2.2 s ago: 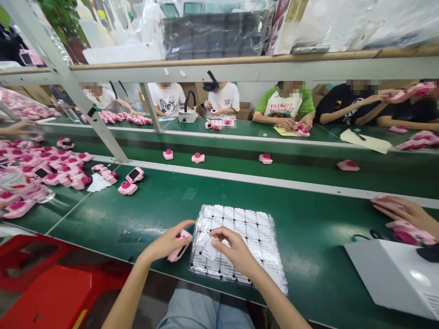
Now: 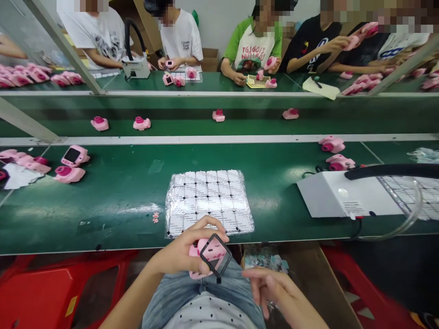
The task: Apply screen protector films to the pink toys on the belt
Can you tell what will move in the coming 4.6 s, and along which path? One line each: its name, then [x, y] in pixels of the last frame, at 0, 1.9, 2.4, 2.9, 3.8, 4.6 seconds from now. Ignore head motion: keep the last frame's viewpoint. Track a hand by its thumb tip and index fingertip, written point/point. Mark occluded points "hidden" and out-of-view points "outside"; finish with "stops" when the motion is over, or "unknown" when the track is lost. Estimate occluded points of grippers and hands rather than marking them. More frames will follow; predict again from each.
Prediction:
pink toy camera: [202, 260] hidden [264, 248] [205, 262] [196, 247] [206, 250]
black-framed screen protector: [215, 255] hidden hidden [218, 268] [207, 250] [214, 249]

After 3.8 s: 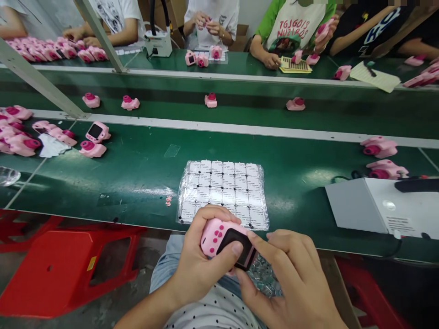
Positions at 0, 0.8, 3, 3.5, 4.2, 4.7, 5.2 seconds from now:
pink toy camera: [225, 244] [233, 247] [231, 102] stops
pink toy camera: hidden hidden hidden [371, 129] [220, 210] [222, 225] [222, 222]
black-framed screen protector: [237, 249] [241, 247] [231, 100] stops
left hand: [240, 242]/[231, 224] [232, 238]/[224, 226] unknown
right hand: [249, 260]/[251, 240] [249, 225]/[232, 223] unknown

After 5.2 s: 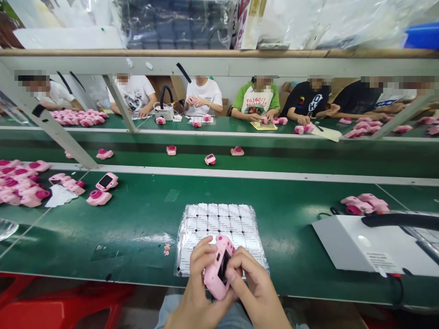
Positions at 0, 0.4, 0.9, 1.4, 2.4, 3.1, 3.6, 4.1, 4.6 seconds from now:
pink toy camera: [219, 267] [208, 305] [167, 274] [165, 274] [163, 275] outside [216, 326] [217, 323] [219, 312]
black-framed screen protector: hidden hidden hidden hidden [193, 295] [219, 320] [225, 308] [228, 305] [225, 286]
left hand: [227, 289]/[214, 256] [209, 301]/[219, 282] [172, 281]/[180, 260] [167, 282]/[181, 249] [171, 284]/[181, 258] outside/[232, 320] [217, 309]/[230, 289] [227, 326]/[236, 292] [225, 310]/[236, 287]
right hand: [228, 265]/[231, 283] [228, 305]/[234, 317] unknown

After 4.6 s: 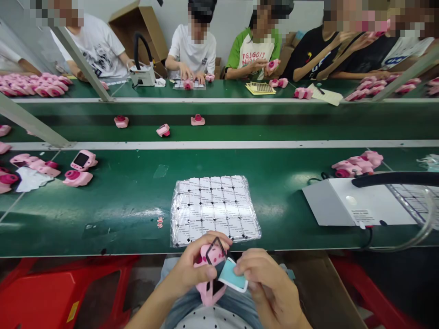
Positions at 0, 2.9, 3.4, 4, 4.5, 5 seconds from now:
pink toy camera: [210, 277] outside [280, 273] [221, 279] [223, 273] [217, 262]
black-framed screen protector: [216, 253] hidden outside [228, 281] [229, 275] [222, 262]
left hand: [216, 276]/[228, 252] outside [264, 240]/[273, 248] [203, 256]/[219, 258] [211, 254]/[223, 254] [223, 255]/[215, 245]

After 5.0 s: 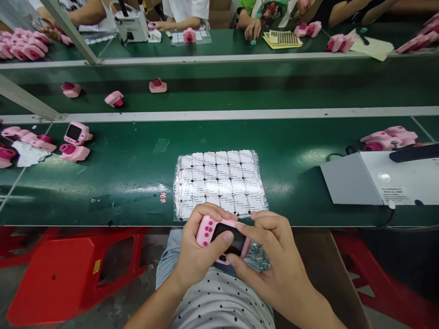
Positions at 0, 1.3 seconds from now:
pink toy camera: [223, 240] [226, 185]
black-framed screen protector: [228, 240] [228, 182]
left hand: [230, 233]/[221, 223] [210, 171]/[218, 168]
right hand: [236, 249]/[238, 227] [237, 182]/[229, 185]

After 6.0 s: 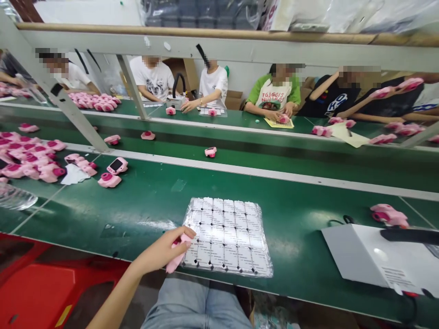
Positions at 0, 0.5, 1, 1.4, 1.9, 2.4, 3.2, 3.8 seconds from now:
pink toy camera: [178, 253] [174, 257] [174, 264] [177, 262] [194, 310] [205, 301] [216, 301] [210, 273]
black-framed screen protector: hidden hidden hidden [206, 257] [216, 313] [224, 293] [228, 278] [216, 255]
protector backing paper: hidden hidden hidden hidden hidden hidden [227, 291] [265, 312]
left hand: [190, 242]/[195, 241] [187, 250]/[194, 247] [191, 253]/[200, 243] [192, 253]/[201, 244] [208, 314]/[222, 312] [222, 297]/[232, 291] [223, 283]/[234, 276] [213, 261]/[224, 243]

